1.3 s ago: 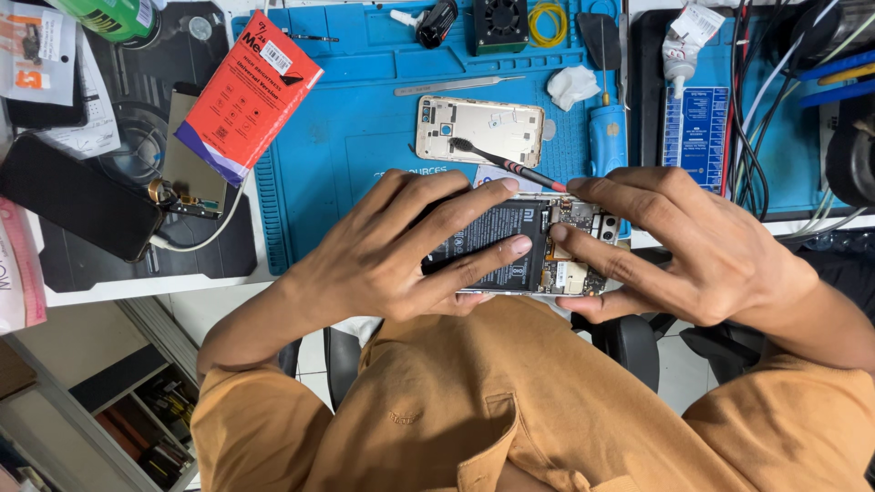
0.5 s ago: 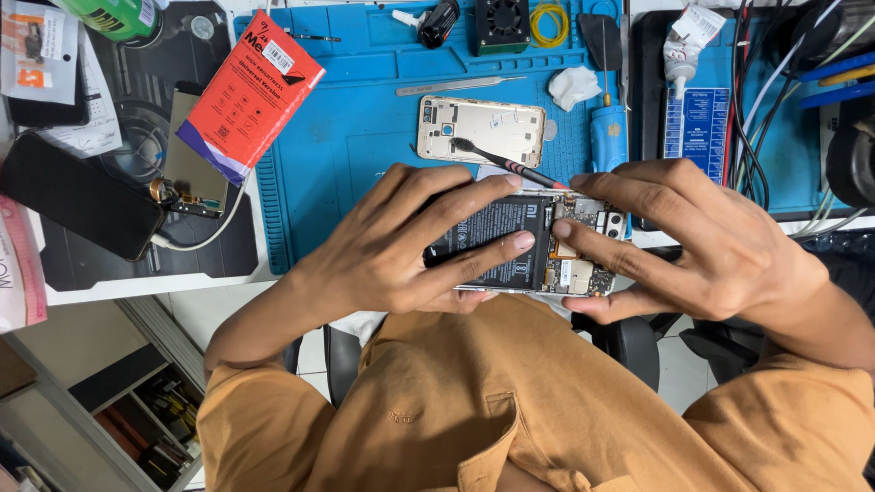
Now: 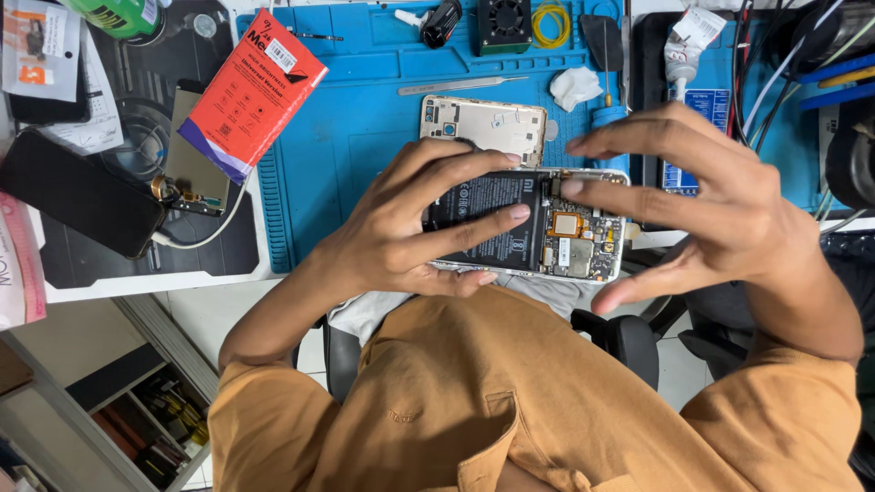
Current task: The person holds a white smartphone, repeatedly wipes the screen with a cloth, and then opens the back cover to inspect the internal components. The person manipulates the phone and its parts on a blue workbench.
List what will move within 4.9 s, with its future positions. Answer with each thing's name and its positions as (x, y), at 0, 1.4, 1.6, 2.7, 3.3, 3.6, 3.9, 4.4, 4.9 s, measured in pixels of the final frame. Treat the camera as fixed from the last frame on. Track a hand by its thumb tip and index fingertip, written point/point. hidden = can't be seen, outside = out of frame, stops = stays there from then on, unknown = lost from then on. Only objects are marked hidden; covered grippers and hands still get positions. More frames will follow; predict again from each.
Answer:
white smartphone without back cover: (517, 221) (499, 164) (507, 165) (511, 163) (520, 166) stops
left hand: (493, 273)/(524, 218) (437, 165)/(528, 168) (442, 162)/(531, 181) (451, 160)/(535, 176) (459, 162)/(545, 178) stops
right hand: (594, 308)/(582, 185) (553, 185)/(564, 51) (553, 192)/(539, 68) (544, 183)/(531, 69) (560, 187)/(547, 74) stops

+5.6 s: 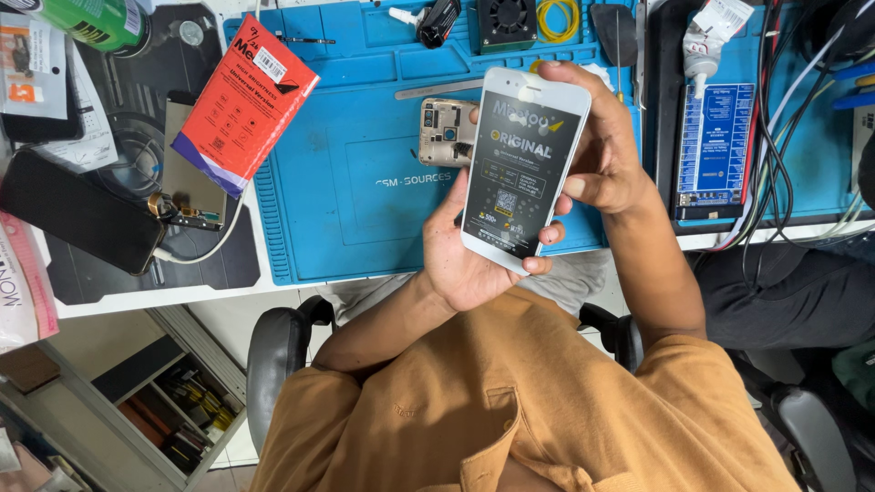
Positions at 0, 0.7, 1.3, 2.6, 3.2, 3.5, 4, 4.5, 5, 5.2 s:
white smartphone without back cover: (522, 168) (524, 168) (523, 169) (521, 169) (521, 169) (521, 170) (529, 176) (546, 200) stops
right hand: (556, 188)/(543, 64) (562, 188)/(546, 65) (557, 190)/(547, 67) (559, 191)/(543, 68) (558, 191)/(544, 71) (559, 192)/(544, 68) (572, 198)/(558, 73) (591, 211)/(576, 76) (590, 216)/(572, 79) (589, 214)/(565, 79)

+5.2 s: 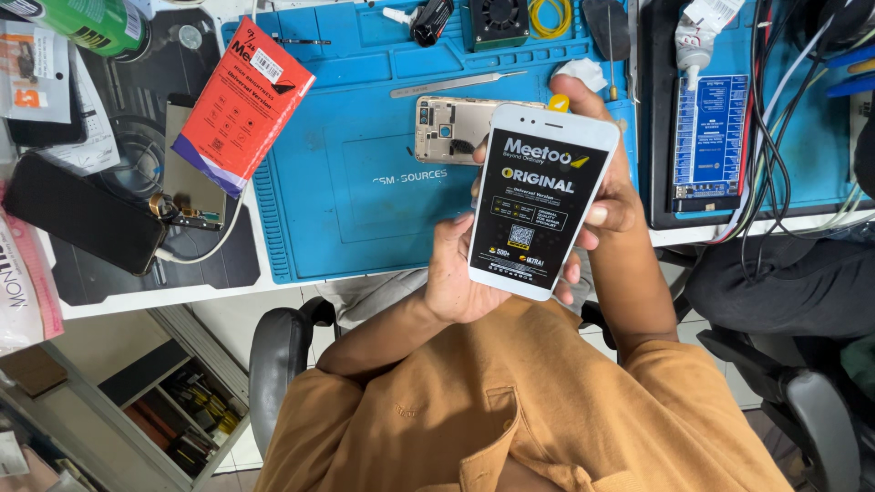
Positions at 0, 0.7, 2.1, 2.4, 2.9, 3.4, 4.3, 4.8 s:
white smartphone without back cover: (539, 201) (541, 209) (504, 313) (510, 311) (517, 245) (528, 228) (500, 194) (498, 214)
left hand: (464, 202)/(565, 202) (468, 221)/(564, 219) (442, 333)/(511, 291) (442, 323)/(514, 288) (433, 245)/(530, 243) (465, 212)/(550, 221) (505, 270)/(492, 158) (453, 277)/(531, 193)
right hand: (584, 211)/(557, 76) (669, 200)/(548, 106) (592, 302)/(549, 289) (591, 295)/(549, 293) (593, 256)/(559, 220) (601, 250)/(545, 107) (526, 211)/(517, 84) (523, 198)/(536, 107)

